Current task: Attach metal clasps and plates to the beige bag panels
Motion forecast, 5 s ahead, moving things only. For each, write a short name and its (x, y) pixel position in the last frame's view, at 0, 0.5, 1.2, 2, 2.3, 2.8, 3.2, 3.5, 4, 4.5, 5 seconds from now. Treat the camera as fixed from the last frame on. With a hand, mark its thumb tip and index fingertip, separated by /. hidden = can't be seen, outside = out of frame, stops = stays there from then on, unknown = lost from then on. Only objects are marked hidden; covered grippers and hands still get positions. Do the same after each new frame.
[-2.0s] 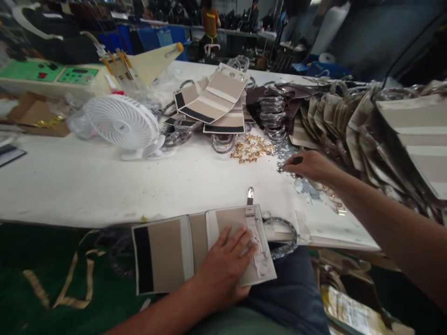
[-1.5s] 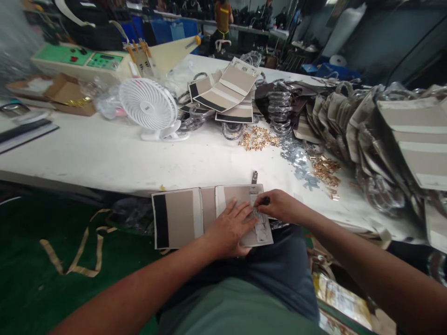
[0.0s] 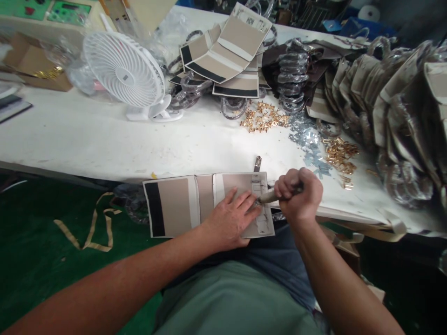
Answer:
beige and burgundy bag panel with handle: (207, 206) (207, 206) (208, 208) (208, 204) (208, 205) (207, 205) (208, 206) (207, 214) (200, 276) hidden (289, 256)
tape-wrapped metal hand tool: (275, 195) (253, 203) (266, 202) (273, 207) (263, 205) (266, 210) (267, 227) (320, 301) (316, 315) hidden hidden
left hand: (250, 240)/(261, 208) (251, 242)/(259, 210) (251, 242)/(258, 211) (251, 238)/(256, 209) (251, 238)/(254, 207) (251, 237)/(254, 206) (246, 229)/(253, 206) (249, 241)/(254, 194) (255, 276)/(261, 227) unknown
right hand: (299, 169)/(295, 188) (245, 181)/(256, 205) (269, 183)/(272, 206) (291, 189)/(286, 209) (274, 184)/(273, 208) (254, 197)/(262, 220) (285, 207)/(282, 232) (297, 247)/(297, 263) (286, 328)/(266, 272) unknown

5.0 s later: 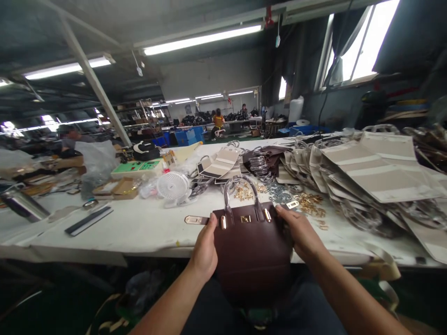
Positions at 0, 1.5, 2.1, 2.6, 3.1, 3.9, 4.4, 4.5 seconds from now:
beige and burgundy bag panel with handle: (251, 253) (241, 271) (242, 273) (243, 274) (247, 280) (252, 288) (247, 284) (247, 277)
tape-wrapped metal hand tool: hidden (270, 247) hidden hidden (290, 289) hidden hidden hidden
left hand: (216, 213)/(227, 211) (250, 250)/(249, 254) (254, 258)/(259, 259) (258, 259)/(255, 260) (253, 259)/(258, 263) (265, 268)/(266, 270) (263, 268)/(262, 268) (258, 265)/(259, 265)
right hand: (275, 206)/(276, 220) (256, 246)/(258, 248) (260, 253)/(271, 268) (264, 255)/(275, 275) (270, 243)/(272, 266) (267, 259)/(274, 274) (265, 256)/(272, 279) (269, 250)/(273, 276)

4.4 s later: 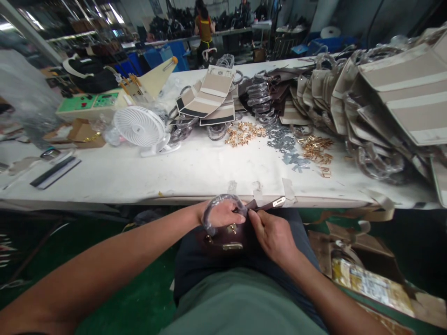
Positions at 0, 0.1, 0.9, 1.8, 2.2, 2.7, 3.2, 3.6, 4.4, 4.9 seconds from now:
beige and burgundy bag panel with handle: (229, 240) (229, 233) (241, 214) (235, 199) (233, 193) (234, 190) (236, 190) (237, 191) (238, 191) (230, 193)
tape-wrapped metal hand tool: hidden hidden (276, 230) (257, 166) (249, 140) (220, 158) (219, 163) (219, 165) (219, 165) (232, 178)
left hand: (248, 225)/(247, 224) (243, 224)/(244, 221) (213, 202)/(216, 184) (221, 197)/(225, 193) (225, 197)/(227, 189) (226, 196)/(229, 188) (228, 197)/(229, 188) (229, 198)/(229, 188) (229, 197)/(229, 188) (221, 189)/(224, 186)
right hand: (252, 212)/(257, 230) (258, 206)/(259, 228) (266, 191)/(274, 215) (249, 173)/(260, 184) (245, 107)/(253, 118) (213, 138)/(222, 143) (207, 143)/(215, 150) (207, 142)/(216, 151) (205, 143)/(214, 153) (234, 177)/(233, 169)

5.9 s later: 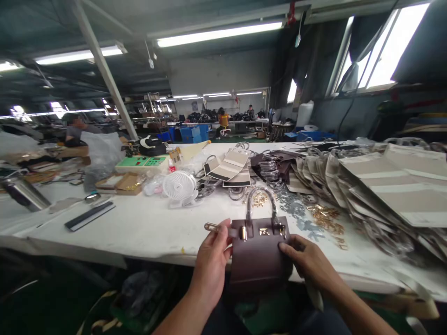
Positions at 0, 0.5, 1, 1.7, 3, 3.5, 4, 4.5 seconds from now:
beige and burgundy bag panel with handle: (258, 256) (265, 271) (270, 248) (300, 309) (281, 293) stops
tape-wrapped metal hand tool: (314, 292) (322, 311) (325, 295) (331, 270) (273, 232) (265, 230) (252, 223) (251, 223)
left hand: (227, 226)/(229, 220) (240, 248)/(232, 236) (267, 260)/(258, 244) (241, 256)/(223, 226) (265, 256)/(265, 244) stops
right hand: (280, 242)/(281, 244) (288, 254)/(292, 255) (263, 270)/(259, 254) (295, 244)/(290, 246) (287, 211)/(287, 224) (273, 211)/(274, 226) (240, 203)/(247, 214) (237, 204)/(246, 214)

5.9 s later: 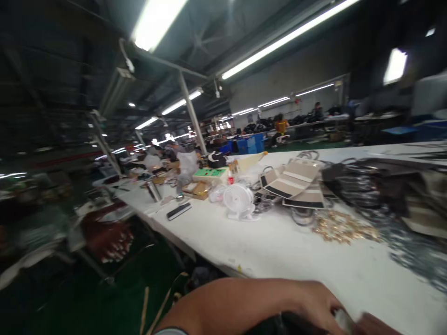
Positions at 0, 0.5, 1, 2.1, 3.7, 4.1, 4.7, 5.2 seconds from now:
beige and burgundy bag panel with handle: (344, 322) outside outside outside hidden outside outside outside
small silver backing plate: hidden hidden hidden outside hidden hidden (341, 293) (342, 292)

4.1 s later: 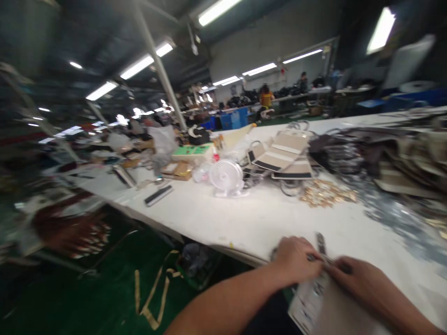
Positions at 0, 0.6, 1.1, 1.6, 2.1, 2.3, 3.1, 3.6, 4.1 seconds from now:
beige and burgundy bag panel with handle: (328, 312) outside outside outside outside outside outside outside outside
left hand: (323, 270)/(326, 265) (320, 254)/(323, 255) (325, 257)/(325, 255) (326, 259)/(331, 257) (324, 256)/(327, 258) (324, 255)/(326, 258) (326, 256)/(329, 254) (326, 257)/(321, 242) (326, 255)/(322, 255)
right hand: (322, 263)/(331, 276) (339, 271)/(332, 265) (334, 261)/(342, 272) (339, 263)/(341, 271) (338, 265)/(335, 267) (338, 265)/(334, 266) (338, 262)/(342, 271) (337, 263)/(338, 265) (341, 263)/(338, 264)

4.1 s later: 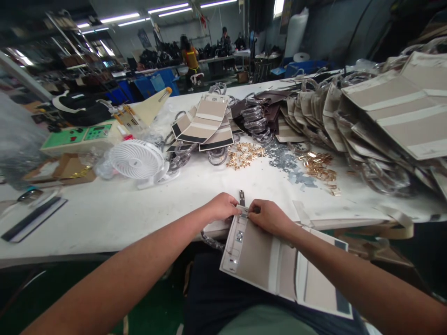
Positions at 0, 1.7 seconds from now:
beige and burgundy bag panel with handle: (281, 264) (272, 257)
right hand: (252, 215)/(251, 216) (228, 185)/(234, 198)

